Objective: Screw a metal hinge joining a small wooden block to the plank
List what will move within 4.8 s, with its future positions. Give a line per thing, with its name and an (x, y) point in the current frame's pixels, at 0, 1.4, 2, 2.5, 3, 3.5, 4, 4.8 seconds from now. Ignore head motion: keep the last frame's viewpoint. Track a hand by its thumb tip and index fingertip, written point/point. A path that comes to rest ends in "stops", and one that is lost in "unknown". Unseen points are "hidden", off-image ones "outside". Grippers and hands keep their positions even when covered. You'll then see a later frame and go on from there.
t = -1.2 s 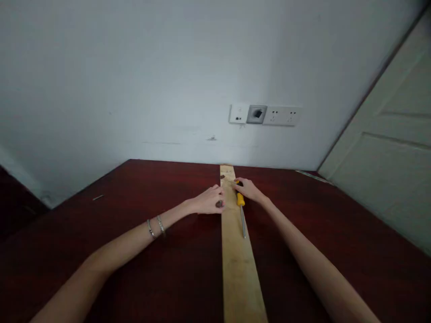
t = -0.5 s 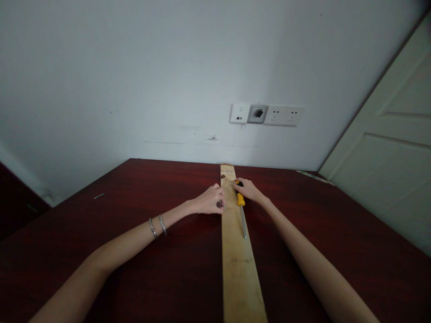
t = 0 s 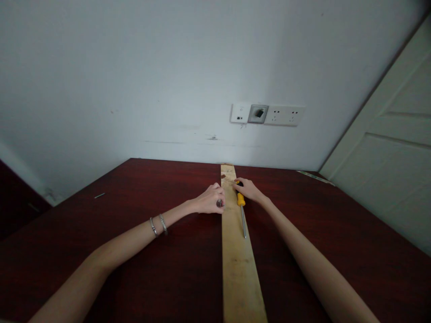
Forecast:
left hand: (224, 209)/(222, 208) (222, 209)/(222, 208) (221, 200)/(223, 198) (174, 186)/(176, 184) (111, 196)/(112, 197) (98, 202)/(97, 205) (138, 189)/(135, 191) (213, 223)/(215, 203)

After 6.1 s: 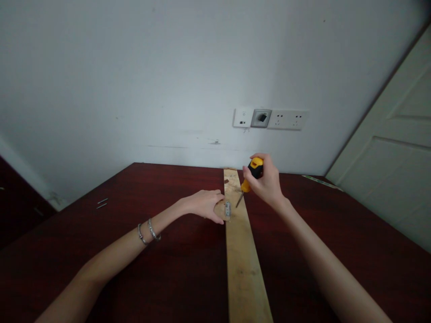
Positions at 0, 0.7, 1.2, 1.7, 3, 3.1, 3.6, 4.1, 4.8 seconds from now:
left hand: (223, 226)/(225, 204) (224, 232)/(229, 209) (225, 233)/(227, 211) stops
right hand: (245, 169)/(250, 159) (249, 165)/(255, 151) (242, 167)/(248, 153) (241, 168)/(245, 154) (240, 169)/(244, 155) (239, 169)/(243, 155) (239, 170)/(242, 156) (235, 171)/(241, 153) (245, 168)/(245, 153)

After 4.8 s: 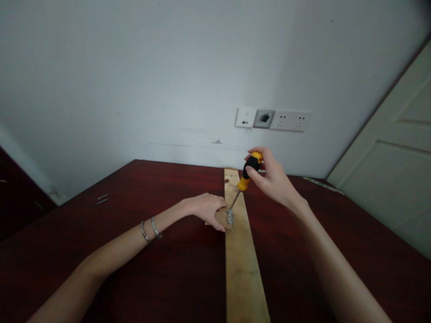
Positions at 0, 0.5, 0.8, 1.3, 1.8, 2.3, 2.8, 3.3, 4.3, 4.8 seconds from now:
yellow and black screwdriver: (243, 184) (238, 183) (238, 184) (238, 185) (237, 185) (237, 185) (233, 185) stops
right hand: (247, 168)/(247, 153) (242, 171)/(240, 150) (242, 174)/(239, 149) (239, 177)/(236, 149) (233, 175)/(234, 153) (239, 171)/(239, 154) (236, 177)/(232, 155) (235, 174)/(232, 151) (231, 177)/(229, 153) (228, 179)/(232, 154)

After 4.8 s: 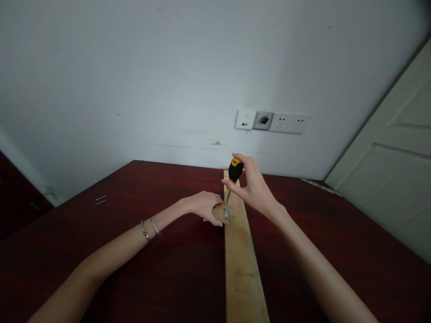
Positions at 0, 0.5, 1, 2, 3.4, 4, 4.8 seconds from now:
yellow and black screwdriver: (230, 185) (230, 186) (230, 185) (230, 185) (238, 211) stops
left hand: (222, 227)/(220, 211) (222, 227)/(220, 211) (222, 227)/(222, 210) (222, 227)/(221, 210) (219, 220)/(222, 200) stops
right hand: (228, 180)/(232, 155) (226, 180)/(228, 157) (231, 178)/(230, 154) (228, 179)/(231, 153) (232, 199)/(233, 189) (236, 189)/(234, 188) (229, 201)/(226, 199)

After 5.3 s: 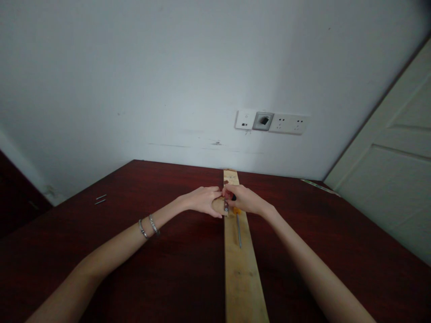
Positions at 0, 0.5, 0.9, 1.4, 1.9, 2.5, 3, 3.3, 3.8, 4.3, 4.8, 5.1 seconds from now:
silver screw: hidden hidden hidden hidden hidden hidden (235, 189) (235, 189) (232, 188) (228, 191) (173, 185) (128, 199)
left hand: (220, 219)/(223, 200) (221, 220)/(224, 201) (221, 220)/(225, 200) (222, 218)/(226, 200) (224, 218)/(229, 198) (226, 219)/(229, 201) (226, 221)/(227, 203) (225, 224)/(227, 204) (227, 209)/(230, 191) (227, 194)/(227, 197) (172, 186)/(173, 189) (123, 200)/(120, 205)
right hand: (229, 201)/(226, 199) (230, 202)/(227, 198) (231, 200)/(227, 198) (230, 201)/(222, 195) (231, 198)/(223, 188) (232, 195)/(225, 185) (236, 191)/(229, 177) (237, 191)/(228, 175) (235, 190)/(228, 172) (229, 192)/(224, 174) (241, 180)/(239, 166) (243, 184)/(241, 176)

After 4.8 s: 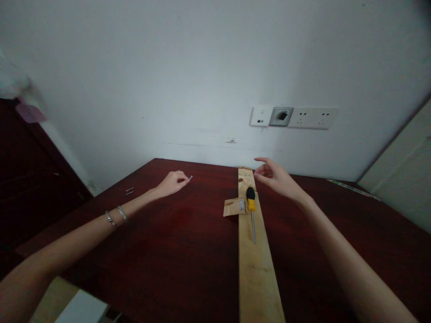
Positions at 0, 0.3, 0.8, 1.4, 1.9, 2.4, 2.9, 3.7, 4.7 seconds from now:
yellow and black screwdriver: (252, 209) (252, 209) (252, 209) (252, 208) (252, 208) (259, 183) (259, 166) (255, 169) (253, 173)
small wooden block with metal hinge: (234, 207) (234, 207) (234, 207) (234, 207) (235, 206) (234, 202) (234, 197) stops
silver screw: (190, 179) (151, 191) stops
left hand: (188, 181)/(189, 184) (147, 192)/(145, 197) (149, 197)/(150, 199) (210, 202)/(207, 186) (231, 221)/(237, 198) (232, 215)/(235, 199) (232, 210)/(236, 194) stops
right hand: (256, 175)/(254, 162) (259, 181)/(256, 173) (256, 188)/(257, 183) (248, 196)/(250, 183) (246, 201)/(248, 188) (255, 174)/(261, 158) (261, 164)/(281, 134) (256, 167)/(272, 139) (250, 172)/(268, 138)

